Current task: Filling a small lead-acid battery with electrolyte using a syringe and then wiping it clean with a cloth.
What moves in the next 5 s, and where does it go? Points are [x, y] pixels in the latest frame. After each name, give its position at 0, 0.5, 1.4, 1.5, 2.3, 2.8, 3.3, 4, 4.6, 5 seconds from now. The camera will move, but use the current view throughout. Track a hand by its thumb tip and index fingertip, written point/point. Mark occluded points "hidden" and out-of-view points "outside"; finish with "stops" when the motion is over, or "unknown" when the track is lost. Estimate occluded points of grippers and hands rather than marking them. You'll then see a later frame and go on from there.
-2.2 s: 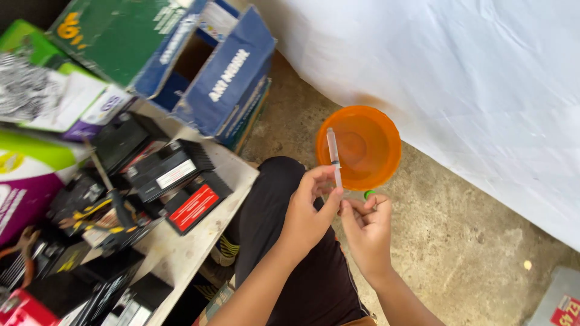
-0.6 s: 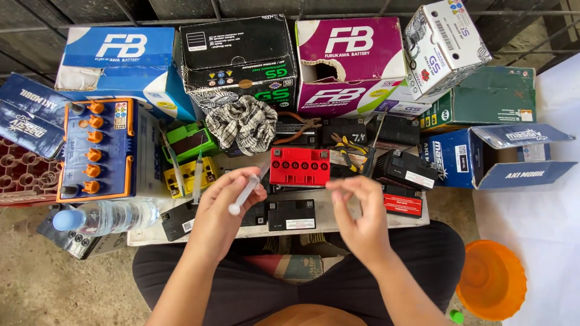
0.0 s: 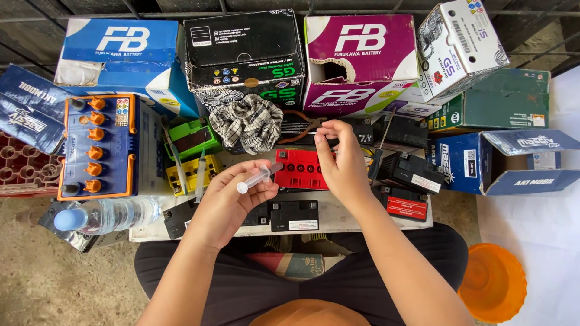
clear plastic syringe with tube tip: [258, 177] [260, 164] [266, 145] [266, 143] [287, 156] stops
left hand: [255, 170]/[270, 164] [267, 179]/[271, 157] [279, 159]/[274, 150] [279, 157]/[276, 149] [287, 171]/[286, 157] [287, 172]/[286, 153] [282, 167]/[299, 135] [288, 167]/[300, 140] stops

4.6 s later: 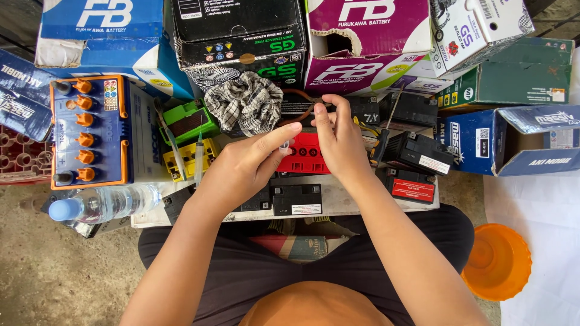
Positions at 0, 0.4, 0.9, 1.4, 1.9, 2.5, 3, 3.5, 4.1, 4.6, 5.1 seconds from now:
clear plastic syringe with tube tip: [285, 143] [285, 144] [283, 142] [283, 138] [282, 142] [284, 141] [288, 140] [288, 144] [312, 128] [346, 121] [388, 120]
left hand: [284, 152]/[297, 124] [285, 152]/[296, 127] [285, 159]/[287, 120] [277, 155]/[284, 143] [281, 152]/[281, 149] [281, 153]/[285, 144] [285, 164]/[283, 139] [293, 181]/[292, 134] [296, 184]/[289, 133] [296, 182]/[289, 131] [302, 181]/[292, 131]
right hand: [319, 108]/[324, 101] [319, 108]/[322, 101] [318, 108]/[323, 101] [278, 144]/[275, 122] [279, 138]/[275, 133] [281, 131]/[277, 133] [282, 153]/[271, 136] [278, 155]/[273, 135] [304, 130]/[303, 113] [358, 118]/[349, 97] [476, 122]/[397, 138]

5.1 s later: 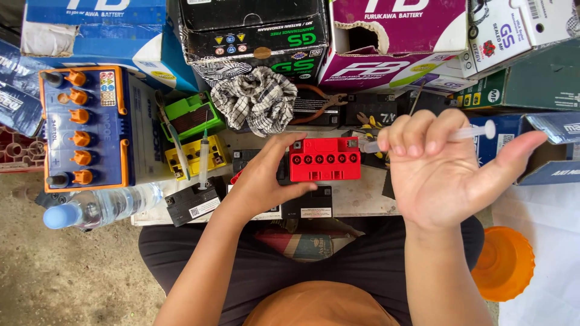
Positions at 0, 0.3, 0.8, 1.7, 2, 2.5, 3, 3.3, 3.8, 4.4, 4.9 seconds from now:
clear plastic syringe with tube tip: [426, 139] [425, 162] [413, 167] [330, 161] [328, 160] [327, 159] [324, 158] [324, 158] [329, 156] [405, 150] [381, 156]
right hand: [542, 152]/[436, 160] [517, 159]/[434, 187] [476, 154]/[409, 187] [355, 143]/[324, 180] [349, 142]/[323, 179] [339, 143]/[326, 176] [333, 139]/[327, 173] [333, 136]/[327, 171] [342, 138]/[332, 173] [455, 132]/[418, 160] [410, 139]/[383, 167]

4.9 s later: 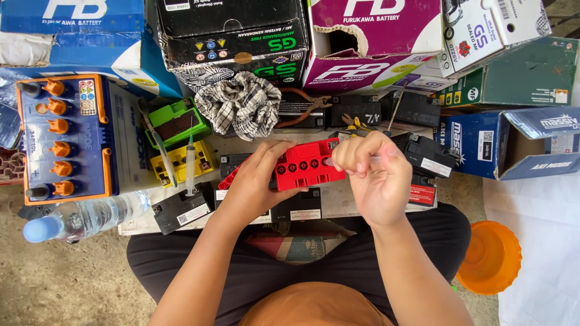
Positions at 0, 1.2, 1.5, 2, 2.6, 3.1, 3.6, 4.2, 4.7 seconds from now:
clear plastic syringe with tube tip: [361, 160] [335, 161] [333, 159] [334, 158] [348, 156] [343, 155] [341, 154] [336, 154] [336, 153]
right hand: [387, 143]/[363, 171] [342, 149]/[332, 158] [342, 147]/[332, 139] [343, 146]/[335, 132] [362, 140]/[352, 126] [352, 144]/[342, 132] [347, 141]/[341, 120] [344, 140]/[362, 93] [344, 140]/[365, 92]

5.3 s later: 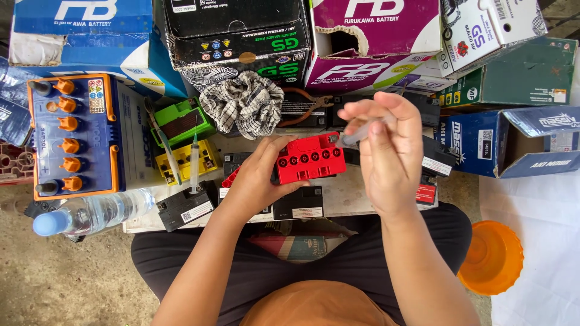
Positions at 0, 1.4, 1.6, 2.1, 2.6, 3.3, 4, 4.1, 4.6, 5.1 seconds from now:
clear plastic syringe with tube tip: [364, 131] [323, 151] [322, 152] [320, 154] [324, 157] [327, 154] [341, 150] [351, 139] [380, 132] [366, 143]
left hand: [304, 186]/[296, 136] [304, 187]/[295, 137] [304, 188]/[295, 138] [320, 179]/[309, 131] [325, 165]/[323, 152] [324, 163]/[323, 150] [325, 179]/[299, 125] stops
right hand: [377, 125]/[378, 94] [329, 146]/[314, 141] [322, 148]/[309, 147] [320, 152]/[307, 150] [321, 154]/[315, 148] [323, 152]/[317, 146] [338, 148]/[327, 140] [350, 139]/[339, 127] [421, 123]/[378, 130] [384, 128]/[358, 157]

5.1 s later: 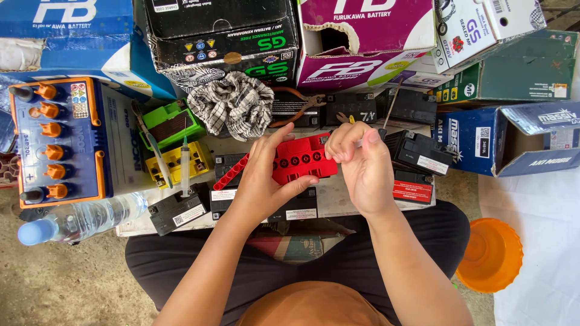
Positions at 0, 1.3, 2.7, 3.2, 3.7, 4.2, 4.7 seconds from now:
clear plastic syringe with tube tip: [356, 144] [365, 146] [344, 149] [329, 148] [280, 157] [269, 163] [288, 156]
left hand: [316, 180]/[292, 124] [317, 180]/[284, 121] [313, 184]/[273, 120] [306, 188]/[266, 120] stops
right hand: [374, 129]/[349, 158] [383, 126]/[373, 155] [355, 132]/[346, 155] [345, 129]/[335, 150] [283, 142]/[278, 164] [271, 148]/[256, 135] [296, 146]/[279, 115]

